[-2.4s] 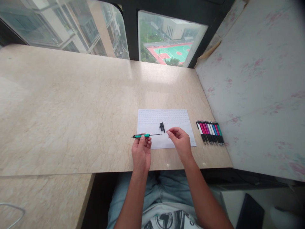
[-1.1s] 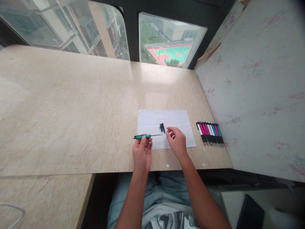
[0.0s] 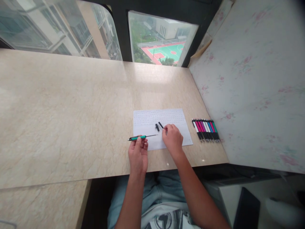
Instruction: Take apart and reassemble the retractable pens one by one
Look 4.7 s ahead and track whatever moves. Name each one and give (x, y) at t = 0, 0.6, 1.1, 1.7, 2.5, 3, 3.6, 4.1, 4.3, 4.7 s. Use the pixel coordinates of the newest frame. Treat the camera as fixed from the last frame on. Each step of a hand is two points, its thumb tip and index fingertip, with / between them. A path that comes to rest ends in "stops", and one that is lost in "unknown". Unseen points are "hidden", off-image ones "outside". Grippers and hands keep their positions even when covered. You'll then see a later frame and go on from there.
green retractable pen: (138, 137) (138, 138) (139, 138) (143, 137) (146, 138) stops
thin black pen barrel tube: (161, 125) (166, 135) (162, 135) (155, 138) (158, 140) stops
left hand: (141, 138)/(141, 137) (141, 138)/(141, 137) (143, 138)/(143, 137) (146, 138)/(145, 137) (149, 139)/(148, 138) stops
right hand: (165, 130)/(164, 130) (173, 136)/(171, 135) (169, 136)/(166, 134) (162, 139)/(159, 137) (162, 139)/(161, 146) (162, 140)/(161, 146) (163, 138)/(162, 147) (162, 139)/(163, 149) (161, 140)/(160, 144) (160, 140)/(160, 147)

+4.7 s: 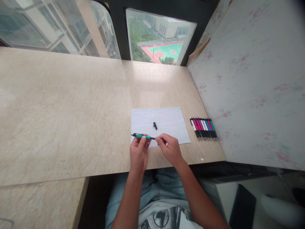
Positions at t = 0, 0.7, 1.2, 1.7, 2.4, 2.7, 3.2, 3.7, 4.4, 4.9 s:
black rubber pen grip: (155, 125) (155, 125) (155, 126) (155, 125) (161, 137) (163, 139) (161, 141) (161, 140) (152, 140) (159, 140)
small silver pen tip cone: hidden hidden hidden hidden (154, 128) (154, 128) (154, 128) (154, 128) (155, 126) (163, 138)
left hand: (145, 137)/(145, 136) (139, 136)/(139, 136) (139, 136)/(139, 136) (140, 136)/(139, 136) (140, 136)/(139, 137) (141, 137)/(140, 138) (142, 138)/(141, 138) (149, 138)/(149, 137) (140, 138)/(139, 136) (147, 140)/(145, 138)
right hand: (157, 138)/(157, 144) (151, 129)/(152, 120) (155, 127)/(153, 123) (157, 127)/(154, 125) (163, 138)/(159, 136) (165, 139)/(161, 137) (163, 141)/(160, 138) (160, 142)/(157, 137) (154, 127)/(153, 127) (166, 139)/(164, 137)

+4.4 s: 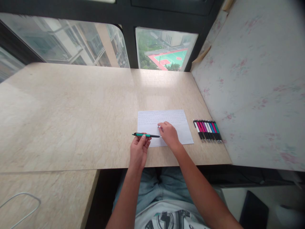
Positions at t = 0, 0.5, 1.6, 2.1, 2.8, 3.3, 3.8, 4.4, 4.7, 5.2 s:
green retractable pen: (145, 135) (151, 137) (154, 139) (156, 138) (157, 138) (156, 138) (156, 138) (159, 138) (167, 134) (181, 131)
black rubber pen grip: (155, 136) (161, 137) (163, 138) (165, 138) (167, 139) (165, 139) (165, 139) (167, 141) (170, 139) (176, 136)
small silver pen tip cone: (159, 126) (166, 137) (168, 139) (170, 139) (172, 139) hidden hidden hidden hidden (171, 140)
left hand: (145, 135)/(144, 134) (151, 138)/(149, 136) (154, 140)/(152, 138) (155, 139)/(154, 137) (157, 140)/(157, 138) (156, 139)/(155, 137) (156, 139)/(155, 137) (159, 140)/(158, 139) (162, 141)/(161, 140) (153, 140)/(154, 142)
right hand: (158, 127)/(157, 127) (168, 137)/(167, 136) (169, 139)/(169, 139) (171, 139)/(170, 139) (173, 137)/(171, 145) (172, 137)/(169, 141) (172, 138)/(170, 143) (167, 142)/(164, 137) (165, 140)/(163, 134) (179, 132)/(191, 123)

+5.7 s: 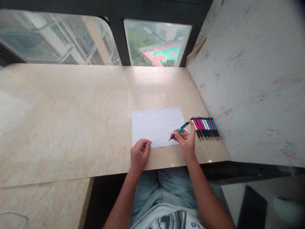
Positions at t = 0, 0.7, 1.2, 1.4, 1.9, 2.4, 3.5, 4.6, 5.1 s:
green retractable pen: (179, 131) (181, 131) (194, 129) (194, 125) (190, 124) stops
black rubber pen grip: (173, 136) (175, 137) (185, 126) hidden hidden hidden hidden hidden hidden
small silver pen tip cone: (169, 140) (171, 140) (182, 126) hidden hidden hidden hidden hidden hidden
left hand: (150, 143)/(151, 145) (150, 143)/(151, 145) (152, 143)/(153, 141) (154, 143)/(152, 140) (155, 144)/(153, 137) stops
right hand: (176, 133)/(190, 122) (178, 133)/(188, 123) (187, 122)/(186, 126) (186, 117)/(182, 120) (181, 118)/(183, 126) stops

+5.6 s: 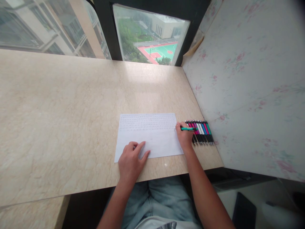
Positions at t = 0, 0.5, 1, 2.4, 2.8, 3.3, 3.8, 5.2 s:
green retractable pen: (185, 128) (194, 133) (186, 139) (184, 135) (183, 135) (181, 136) (187, 132) (191, 133)
black rubber pen grip: hidden (184, 137) (184, 149) hidden hidden hidden hidden (196, 141)
small silver pen tip cone: hidden (180, 139) (181, 153) hidden hidden hidden hidden hidden
left hand: (146, 150)/(144, 142) (146, 151)/(144, 143) (147, 150)/(143, 143) (146, 149)/(142, 142) (145, 150)/(142, 143) (145, 150)/(143, 143) (145, 150)/(142, 143) (148, 156)/(145, 162)
right hand: (179, 123)/(179, 131) (185, 126)/(183, 127) (183, 136)/(190, 126) (187, 139)/(187, 139) (185, 140)/(185, 140) (185, 141)/(184, 143) (190, 135)/(190, 137) (169, 145)/(175, 155)

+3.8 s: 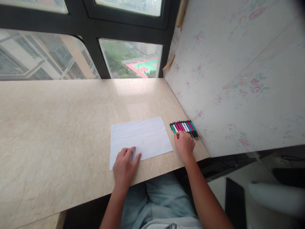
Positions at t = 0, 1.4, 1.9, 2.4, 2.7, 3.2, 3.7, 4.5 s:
green retractable pen: (174, 132) (176, 132) (176, 132) (176, 132) (176, 132) (175, 131) (186, 130) hidden
left hand: (138, 154)/(135, 149) (141, 158)/(139, 165) (139, 159)/(140, 159) stops
right hand: (177, 135)/(177, 137) (158, 145)/(165, 154) (164, 142)/(163, 147) (184, 131)/(188, 126) (176, 133)/(181, 126) (180, 130)/(179, 129) (187, 132)/(190, 129) (188, 132)/(188, 128)

